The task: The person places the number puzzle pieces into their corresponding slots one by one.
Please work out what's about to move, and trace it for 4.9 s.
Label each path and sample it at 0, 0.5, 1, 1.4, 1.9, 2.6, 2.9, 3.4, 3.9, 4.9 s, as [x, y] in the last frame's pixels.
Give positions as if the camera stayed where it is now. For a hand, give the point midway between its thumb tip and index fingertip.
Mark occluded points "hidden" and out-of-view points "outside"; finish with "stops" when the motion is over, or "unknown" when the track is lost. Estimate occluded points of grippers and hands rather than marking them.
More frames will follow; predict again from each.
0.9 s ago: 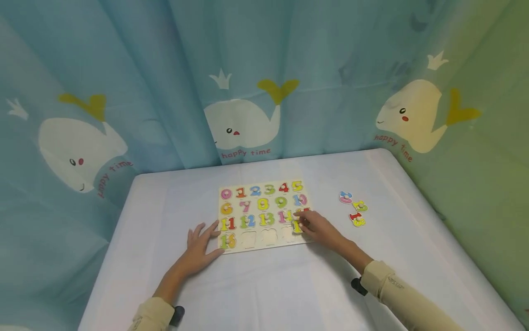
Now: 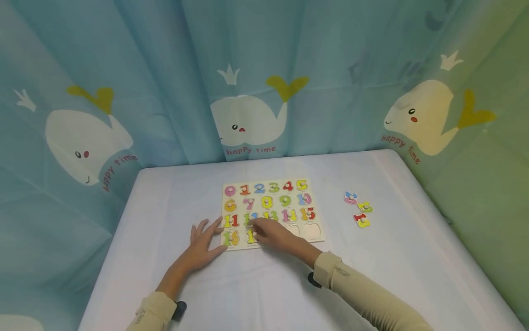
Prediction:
red and yellow number 18 puzzle piece: [362, 221] [362, 221] [362, 221] [361, 218] [362, 220] [294, 231] [274, 235] stops
right hand: [250, 232] [250, 233] [307, 217] [361, 215] [363, 218] [295, 227] [274, 234] [269, 234] [269, 233] [359, 202]

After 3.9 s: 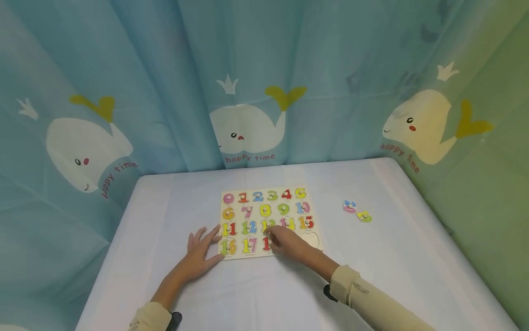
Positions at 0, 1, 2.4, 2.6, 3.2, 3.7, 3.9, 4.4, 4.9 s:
yellow and green number 19 puzzle piece: [364, 216] [362, 215] [298, 239] [293, 240] stops
blue and pink number 20 puzzle piece: [350, 206] [350, 206] [350, 206] [350, 206] [350, 206] [349, 205] [349, 205] [347, 204] [311, 233]
right hand: [267, 241] [358, 210] [298, 237] [293, 237] [286, 240] [336, 206] [349, 203] [349, 202] [312, 227]

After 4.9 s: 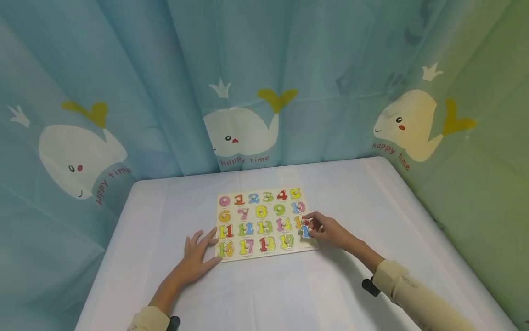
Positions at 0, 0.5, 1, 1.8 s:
right hand: [308, 226] [304, 235] stops

